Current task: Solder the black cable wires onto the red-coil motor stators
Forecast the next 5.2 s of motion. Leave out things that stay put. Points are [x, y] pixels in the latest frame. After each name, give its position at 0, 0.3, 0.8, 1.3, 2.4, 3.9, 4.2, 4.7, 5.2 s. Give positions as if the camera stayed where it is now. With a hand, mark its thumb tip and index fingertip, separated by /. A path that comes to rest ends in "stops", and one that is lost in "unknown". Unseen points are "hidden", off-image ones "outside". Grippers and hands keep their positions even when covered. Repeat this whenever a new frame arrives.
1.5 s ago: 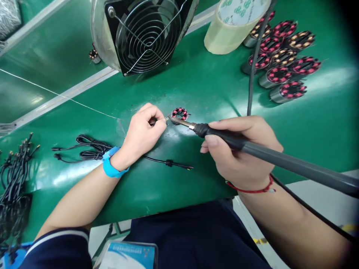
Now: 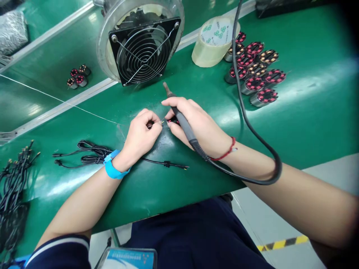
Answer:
soldering iron: [183, 123] [181, 120] [185, 122] [188, 116] [184, 120] [231, 144] [214, 138] [184, 119] [183, 119]
thin silver solder wire: [65, 102] [63, 100] [60, 99] [60, 91] [60, 99] [75, 105] [74, 105] [65, 101] [63, 103]
right hand: [172, 123]/[160, 107] [171, 119]/[160, 105] [169, 124]/[163, 106] [170, 124]/[167, 103] [169, 121]/[161, 107] [195, 137]/[198, 126] [187, 135]/[186, 120] [169, 123]/[159, 106] [172, 123]/[162, 103]

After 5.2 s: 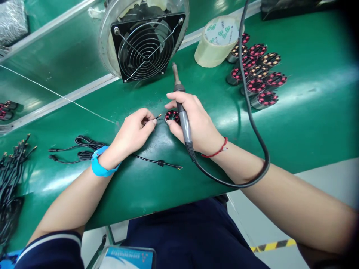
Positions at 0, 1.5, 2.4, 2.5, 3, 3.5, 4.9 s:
soldering iron: [183, 118] [174, 125] [189, 113] [186, 119] [188, 112] [232, 79] [180, 124]
red-coil motor stator: [172, 117] [167, 122] [142, 106] stops
red-coil motor stator: [265, 99] [265, 99] [265, 99] [265, 99] [265, 99] [265, 99] [171, 126]
black cable: [90, 143] [89, 143] [79, 144] stops
thin silver solder wire: [62, 96] [40, 100] [1, 72] [10, 72] [30, 79] [23, 76] [22, 94]
left hand: [155, 123]/[154, 125] [157, 121]/[156, 128] [113, 91]/[124, 94] [125, 94]/[140, 100] [157, 123]/[156, 124] [158, 132]/[157, 138] [152, 125]/[153, 123]
right hand: [172, 122]/[163, 101] [166, 124]/[156, 112] [172, 117]/[170, 99] [167, 123]/[165, 102] [172, 115]/[167, 98] [211, 74]/[208, 59] [180, 134]/[162, 116]

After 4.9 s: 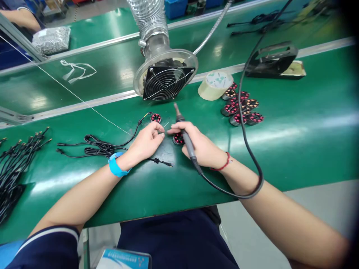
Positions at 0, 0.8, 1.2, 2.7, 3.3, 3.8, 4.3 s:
soldering iron: [186, 137] [191, 139] [193, 138] [192, 148] [196, 141] [194, 140] [196, 137]
thin silver solder wire: [73, 93] [87, 99] [89, 91] [86, 98] [83, 98] [84, 99] [103, 93]
left hand: [162, 135]/[163, 134] [167, 145]/[166, 145] [161, 133]/[163, 137] [173, 132]/[166, 145] [172, 133]/[166, 136] [172, 135]/[166, 142] [168, 148]/[165, 149]
right hand: [185, 146]/[173, 129] [174, 148]/[179, 127] [176, 146]/[180, 126] [178, 150]/[173, 135] [180, 147]/[182, 128] [181, 146]/[180, 127] [189, 144]/[182, 125]

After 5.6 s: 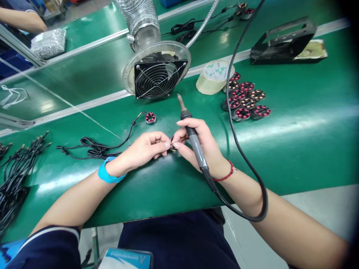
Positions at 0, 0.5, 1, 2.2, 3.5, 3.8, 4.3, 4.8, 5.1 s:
soldering iron: [193, 137] [214, 156] [224, 157] [225, 156] [182, 141] [182, 139] [184, 137] [182, 138] [209, 151]
thin silver solder wire: [70, 104] [74, 109] [84, 113] [87, 114] [77, 107] [75, 106] [81, 100] [86, 106] [87, 111]
left hand: [172, 145]/[169, 150] [164, 139]/[162, 144] [164, 139]/[163, 143] [165, 138]/[164, 143] [159, 137]/[159, 136] [161, 135]/[159, 136] [163, 140]/[165, 144] stops
right hand: [173, 145]/[177, 127] [192, 145]/[195, 133] [193, 149]/[195, 144] [194, 148]/[197, 139] [172, 140]/[165, 126] [171, 139]/[165, 126] [172, 141]/[168, 123] [174, 138]/[166, 124] [190, 145]/[187, 129]

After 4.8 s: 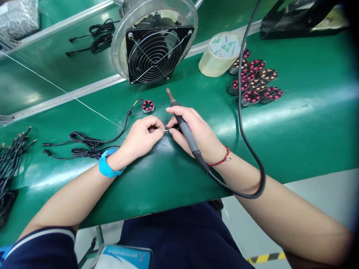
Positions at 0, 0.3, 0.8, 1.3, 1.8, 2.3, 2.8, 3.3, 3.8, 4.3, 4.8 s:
soldering iron: [185, 128] [220, 141] [236, 163] [235, 163] [221, 139] [184, 127] [186, 128] [191, 125] [198, 126] [191, 124] [228, 132]
thin silver solder wire: [66, 93] [68, 100] [79, 101] [81, 103] [78, 100] [74, 97] [69, 97] [68, 83] [71, 88] [67, 91] [71, 91]
right hand: [175, 128]/[166, 112] [195, 134]/[192, 116] [197, 151]/[201, 143] [196, 151]/[201, 141] [191, 132]/[183, 115] [175, 126]/[165, 114] [173, 128]/[167, 113] [173, 128]/[170, 109] [183, 129]/[174, 110] [175, 126]/[167, 112] [199, 129]/[198, 113]

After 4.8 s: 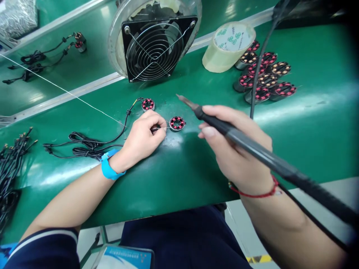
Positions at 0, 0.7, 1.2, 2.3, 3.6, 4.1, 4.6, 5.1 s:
soldering iron: [234, 134] [245, 161] [244, 161] [187, 126] [182, 128] [205, 113] [207, 125] [206, 117]
red-coil motor stator: [148, 105] [148, 105] [148, 105] [148, 105] [148, 105] [146, 105] [114, 87] hidden
red-coil motor stator: [177, 123] [177, 123] [177, 123] [175, 123] [172, 126] [153, 117] [115, 92] hidden
black cable: [85, 140] [85, 140] [85, 140] [85, 140] [85, 140] [84, 142] [66, 143] [83, 106]
black cable: [86, 152] [89, 151] [89, 152] [86, 152] [84, 154] [75, 163] [53, 164] [83, 137]
thin silver solder wire: [66, 92] [72, 95] [75, 97] [69, 95] [62, 96] [15, 75] stops
left hand: [161, 130]/[165, 133] [162, 129]/[165, 133] [161, 128]/[165, 132] [160, 127]/[164, 129] [167, 132]/[164, 139] [151, 116]/[144, 104] [123, 90]/[119, 94] [127, 43]/[119, 39]
right hand: [202, 130]/[201, 113] [202, 151]/[206, 141] [202, 149]/[207, 139] [176, 125]/[165, 116] [172, 127]/[162, 115] [189, 115]/[186, 96] [189, 122]/[180, 105] [190, 109]/[183, 98]

